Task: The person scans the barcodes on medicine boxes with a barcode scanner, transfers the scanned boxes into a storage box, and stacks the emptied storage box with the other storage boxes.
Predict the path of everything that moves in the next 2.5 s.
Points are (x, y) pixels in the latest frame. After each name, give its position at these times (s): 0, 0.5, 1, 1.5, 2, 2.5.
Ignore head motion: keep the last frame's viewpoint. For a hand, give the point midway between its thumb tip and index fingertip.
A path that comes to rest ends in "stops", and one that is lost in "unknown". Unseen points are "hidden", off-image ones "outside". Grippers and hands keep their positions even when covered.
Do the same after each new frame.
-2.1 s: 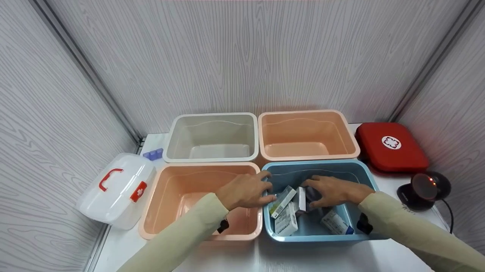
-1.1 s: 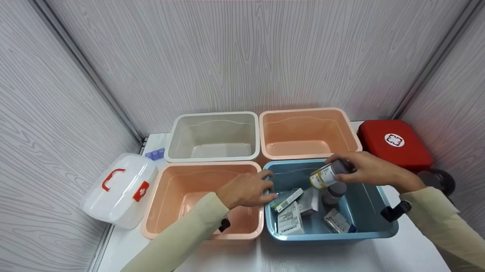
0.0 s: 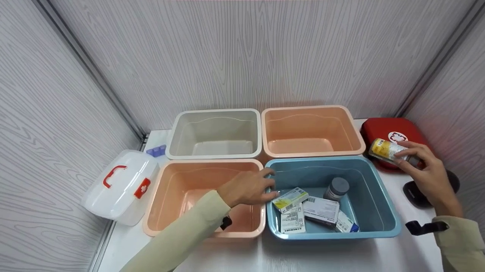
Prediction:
dark pill bottle with yellow and white label: (392, 153) (403, 182) (413, 195) (408, 197) (406, 182) (384, 135)
right hand: (391, 154) (406, 174) (418, 188) (413, 190) (408, 177) (383, 132)

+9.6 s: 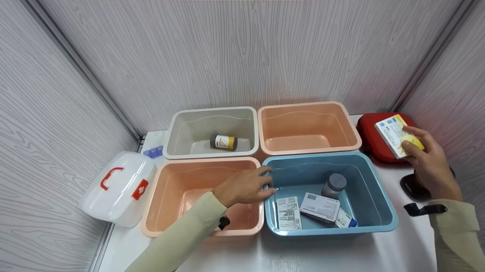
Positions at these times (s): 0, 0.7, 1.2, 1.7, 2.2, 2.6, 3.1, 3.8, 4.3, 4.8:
yellow and white medicine box: (399, 136) (316, 123) (294, 130) (300, 143) stops
white medicine box with dense print: (289, 213) (289, 213) (289, 213) (289, 213) (289, 213) (289, 213) (288, 213) (311, 177) (335, 161) (373, 155)
right hand: (398, 131) (313, 116) (292, 120) (287, 127) (281, 160) (280, 187) (279, 204) (302, 166) (342, 154) (375, 147)

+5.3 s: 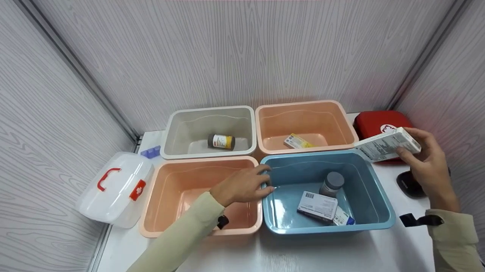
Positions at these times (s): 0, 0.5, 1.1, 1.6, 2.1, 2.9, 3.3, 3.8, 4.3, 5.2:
white medicine box with dense print: (387, 145) (403, 148) (410, 148) (410, 158) (403, 160) (394, 174) (391, 180) (402, 138) (347, 116) (313, 135)
right hand: (398, 136) (418, 140) (410, 150) (412, 152) (416, 158) (399, 174) (396, 178) (411, 137) (352, 112) (313, 127)

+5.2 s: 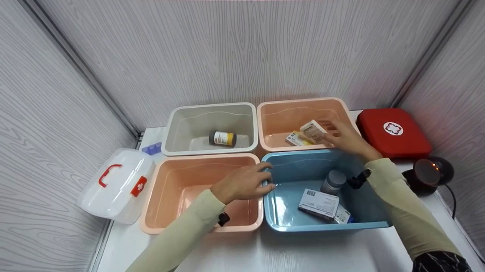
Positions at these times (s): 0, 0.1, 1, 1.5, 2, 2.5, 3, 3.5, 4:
white medicine box with maroon side: (318, 204) (318, 204) (318, 206) (305, 176) (325, 162) (367, 152) (400, 158) (398, 176) (404, 155)
right hand: (316, 124) (314, 129) (299, 199) (298, 169) (323, 154) (371, 136) (405, 149) (403, 168) (411, 147)

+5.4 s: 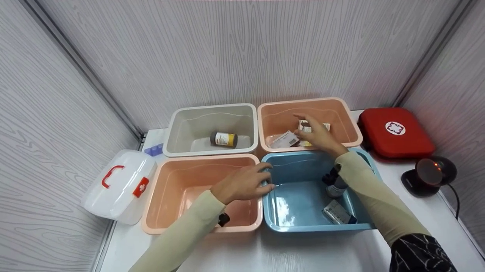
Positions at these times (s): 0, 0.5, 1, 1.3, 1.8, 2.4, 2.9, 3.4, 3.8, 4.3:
dark pill bottle with yellow and white label: (336, 187) (336, 187) (336, 187) (337, 183) (334, 186) (330, 163) (350, 156) (366, 150) (383, 151) (400, 160)
right hand: (291, 120) (308, 141) (324, 168) (329, 178) (326, 181) (328, 159) (349, 153) (365, 150) (382, 151) (399, 160)

